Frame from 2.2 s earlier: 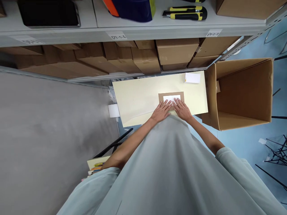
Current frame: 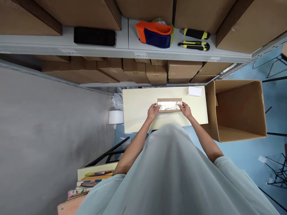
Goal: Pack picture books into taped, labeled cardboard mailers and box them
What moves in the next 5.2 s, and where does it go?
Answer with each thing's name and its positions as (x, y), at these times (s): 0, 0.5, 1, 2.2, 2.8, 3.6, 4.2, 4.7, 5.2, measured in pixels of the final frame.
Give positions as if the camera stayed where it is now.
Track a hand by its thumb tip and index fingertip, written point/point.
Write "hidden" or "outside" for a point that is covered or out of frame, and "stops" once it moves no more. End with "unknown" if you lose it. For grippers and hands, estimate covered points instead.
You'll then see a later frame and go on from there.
orange and blue tape dispenser: (154, 34) (154, 34) (154, 34) (168, 113) (176, 120) (184, 122) (188, 121) hidden hidden
left hand: (159, 105)/(158, 105) (156, 112)/(156, 106) (149, 71)/(147, 58) (157, 111)/(159, 105) (171, 117)/(172, 113) (181, 117)/(181, 118) (181, 117)/(179, 119) (171, 124)/(169, 125) (170, 122)/(168, 122)
right hand: (178, 103)/(179, 104) (175, 109)/(176, 106) (165, 68)/(167, 56) (167, 120)/(168, 111) (174, 127)/(173, 117) (182, 131)/(181, 124) (186, 128)/(187, 125) unknown

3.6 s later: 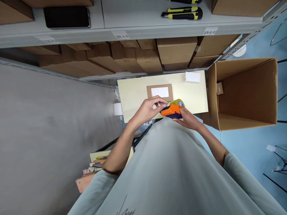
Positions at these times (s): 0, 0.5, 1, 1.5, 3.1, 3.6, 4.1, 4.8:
small cardboard mailer with white label: (160, 93) (160, 93) (160, 93) (160, 93) hidden (161, 86) (164, 88) (165, 92)
orange and blue tape dispenser: (173, 110) (180, 109) hidden hidden (184, 99) (180, 103) (190, 106) (184, 100)
left hand: (167, 104)/(168, 106) (170, 105)/(170, 107) (161, 113)/(161, 114) (163, 111)/(162, 111) unknown
right hand: (173, 119)/(173, 112) (179, 117)/(181, 114) unknown

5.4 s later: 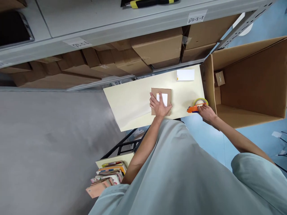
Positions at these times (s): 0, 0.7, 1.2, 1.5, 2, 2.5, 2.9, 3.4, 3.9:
small cardboard mailer with white label: (161, 102) (159, 99) (160, 102) (161, 101) (163, 106) (165, 106) (167, 101) (158, 96) (160, 98)
orange and blue tape dispenser: (197, 106) (180, 101) (180, 105) (192, 109) (199, 97) (189, 104) (189, 106) (178, 108) (192, 101)
left hand: (170, 105)/(159, 92) (166, 110)/(159, 89) (168, 109)/(161, 93) (168, 109)/(162, 92) (168, 115)/(169, 99) (169, 113)/(176, 101) (172, 99)/(159, 90) (167, 94)/(157, 87) (169, 99)/(163, 90)
right hand: (198, 110)/(198, 108) (182, 105)/(181, 102) (182, 109)/(181, 106) (191, 114)/(193, 111) (198, 103)/(199, 97) (187, 109)/(190, 105) (186, 110)/(189, 108) (180, 113)/(179, 110) (192, 106)/(194, 102)

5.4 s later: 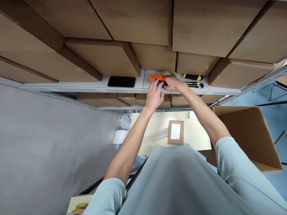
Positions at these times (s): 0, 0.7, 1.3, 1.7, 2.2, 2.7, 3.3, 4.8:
small cardboard mailer with white label: (176, 132) (176, 132) (175, 131) (176, 130) (188, 128) (184, 130) (181, 127) (192, 145)
orange and blue tape dispenser: (161, 80) (167, 82) stops
left hand: (162, 94)/(164, 82) (169, 115)/(169, 106) (171, 136)/(169, 131) (172, 134)/(169, 129) (184, 140)/(180, 129) (178, 138)/(179, 130) (176, 131)/(172, 123) (182, 141)/(182, 133)
right hand: (166, 86)/(165, 82) (185, 105)/(183, 99) (185, 134)/(182, 133) (184, 132)/(183, 130) (192, 135)/(189, 133) (187, 137)/(186, 134) (180, 142)/(180, 133) (205, 154)/(206, 150)

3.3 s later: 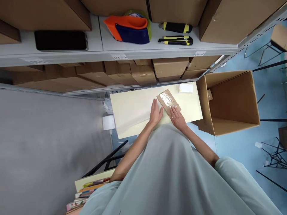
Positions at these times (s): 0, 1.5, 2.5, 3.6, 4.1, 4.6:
small cardboard mailer with white label: (169, 103) (182, 118) (220, 114) (195, 112) (193, 107) (208, 102)
left hand: (164, 108)/(159, 99) (172, 116)/(171, 108) (219, 108)/(218, 105) (195, 108)/(193, 107) (193, 109)/(191, 107) (214, 109)/(215, 108)
right hand: (170, 117)/(169, 109) (195, 125)/(197, 121) (222, 121)/(219, 122) (194, 113)/(193, 115) unknown

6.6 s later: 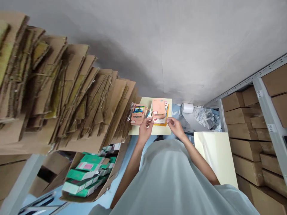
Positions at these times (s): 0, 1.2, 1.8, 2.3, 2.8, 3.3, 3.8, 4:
pink picture book: (158, 107) (166, 117) (230, 182) (254, 199) (260, 199) (263, 199) (271, 207) (271, 209)
left hand: (153, 120)/(152, 119) (163, 119)/(164, 117) (238, 179)/(240, 180) (256, 190)/(250, 181) (261, 187)/(255, 179) (266, 187)/(259, 178) (273, 197)/(268, 187) (277, 203)/(270, 190)
right hand: (168, 121)/(166, 120) (167, 122)/(167, 123) (244, 197)/(236, 182) outside/(263, 208) outside/(264, 206) outside/(268, 208) outside outside

